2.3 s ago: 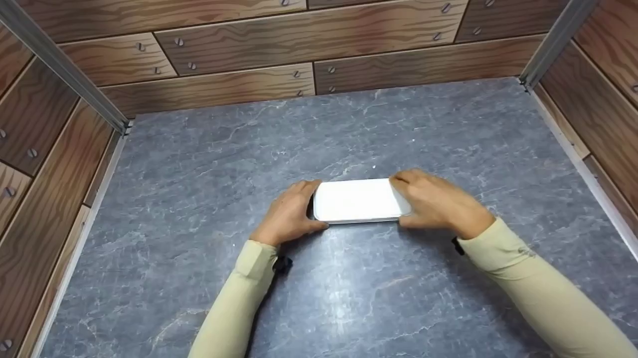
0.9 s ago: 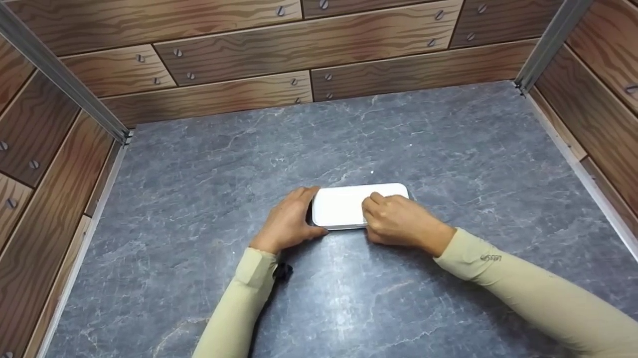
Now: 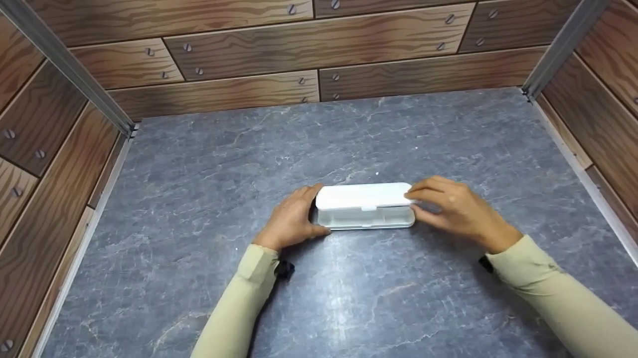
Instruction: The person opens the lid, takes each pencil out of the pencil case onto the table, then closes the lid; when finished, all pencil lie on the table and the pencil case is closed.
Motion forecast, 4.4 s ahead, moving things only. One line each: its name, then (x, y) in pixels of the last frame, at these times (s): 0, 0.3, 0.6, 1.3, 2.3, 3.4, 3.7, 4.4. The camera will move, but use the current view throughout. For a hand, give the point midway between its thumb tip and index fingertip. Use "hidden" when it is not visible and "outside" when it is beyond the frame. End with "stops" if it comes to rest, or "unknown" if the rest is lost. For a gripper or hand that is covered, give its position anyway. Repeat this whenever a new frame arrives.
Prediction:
white pencil case: (365, 206) (365, 206) (365, 200) (365, 188) stops
black pencil: hidden hidden hidden hidden hidden (362, 202) (361, 200) (414, 158)
right hand: (414, 207) (420, 192) (420, 176) (413, 153) (383, 199) (387, 206) (390, 203) (438, 187)

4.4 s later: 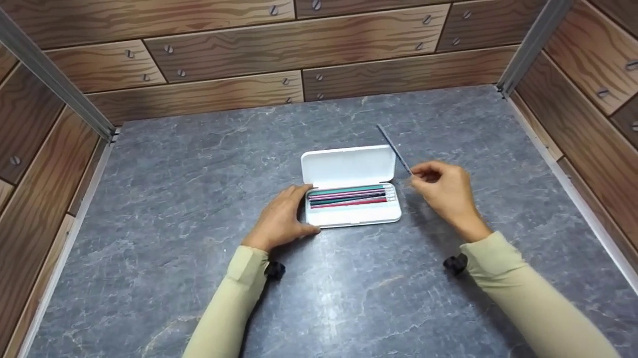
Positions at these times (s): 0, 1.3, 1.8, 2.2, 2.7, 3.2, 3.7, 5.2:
black pencil: (398, 154) (413, 196) (394, 170) stops
black pencil: hidden hidden hidden hidden hidden (348, 196) (349, 196) (409, 159)
right hand: (421, 181) (422, 204) (382, 182) (372, 197) (371, 199) (369, 200) (371, 199) (422, 176)

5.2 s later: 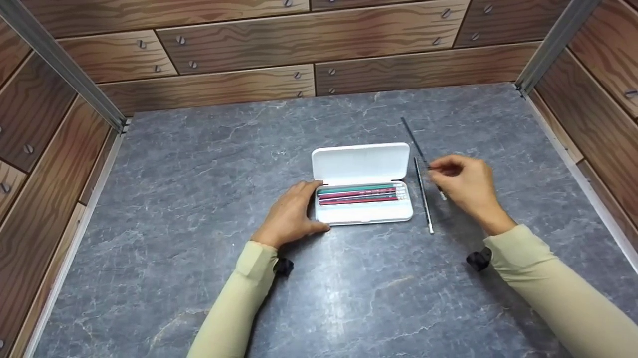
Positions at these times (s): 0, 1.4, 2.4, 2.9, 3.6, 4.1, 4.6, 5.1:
black pencil: (423, 158) (431, 193) stops
black pencil: hidden hidden hidden (359, 196) (358, 192) (361, 187) (375, 170) (424, 165)
right hand: (435, 175) (436, 205) (385, 191) (379, 199) (380, 197) (383, 195) (399, 183) (439, 179)

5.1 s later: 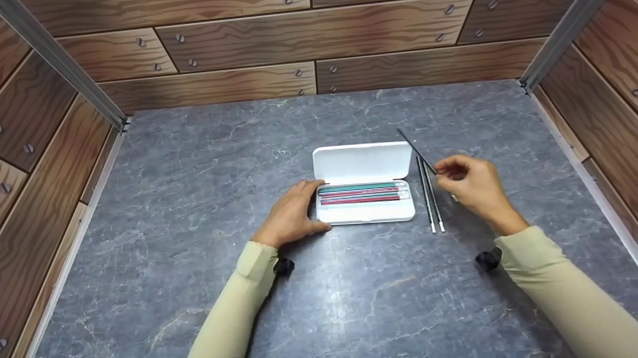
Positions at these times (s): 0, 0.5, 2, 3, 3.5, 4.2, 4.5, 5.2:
black pencil: (427, 164) (442, 188) (434, 189) (434, 196) stops
red pencil: hidden hidden hidden (360, 194) (360, 196) (360, 195) (363, 187) (414, 155)
right hand: (441, 178) (454, 197) (446, 194) (385, 197) (385, 200) (385, 200) (387, 195) (428, 172)

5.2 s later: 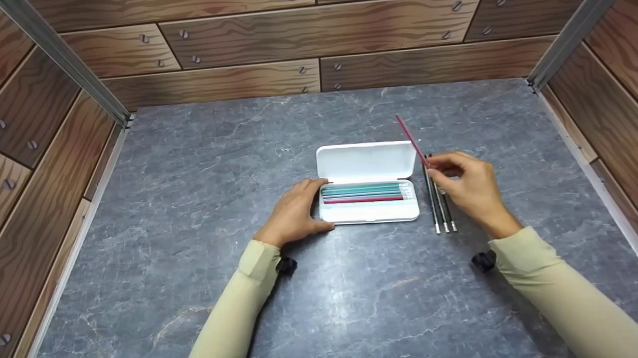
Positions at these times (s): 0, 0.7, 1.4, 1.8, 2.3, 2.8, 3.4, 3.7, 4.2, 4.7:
red pencil: (420, 154) (450, 176) (449, 189) (448, 189) (439, 165) stops
right hand: (434, 172) (460, 185) (457, 200) (457, 200) (444, 185) (396, 192) (393, 199) stops

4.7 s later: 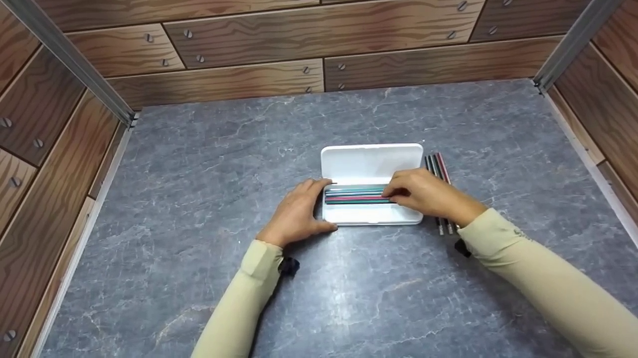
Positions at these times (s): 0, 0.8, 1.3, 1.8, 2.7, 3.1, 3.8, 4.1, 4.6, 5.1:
red pencil: (368, 198) (397, 180) (452, 177) (461, 186) (459, 189) (453, 176) stops
right hand: (394, 204) (421, 194) (463, 194) (470, 203) (468, 201) (444, 173) (396, 195) (393, 198) stops

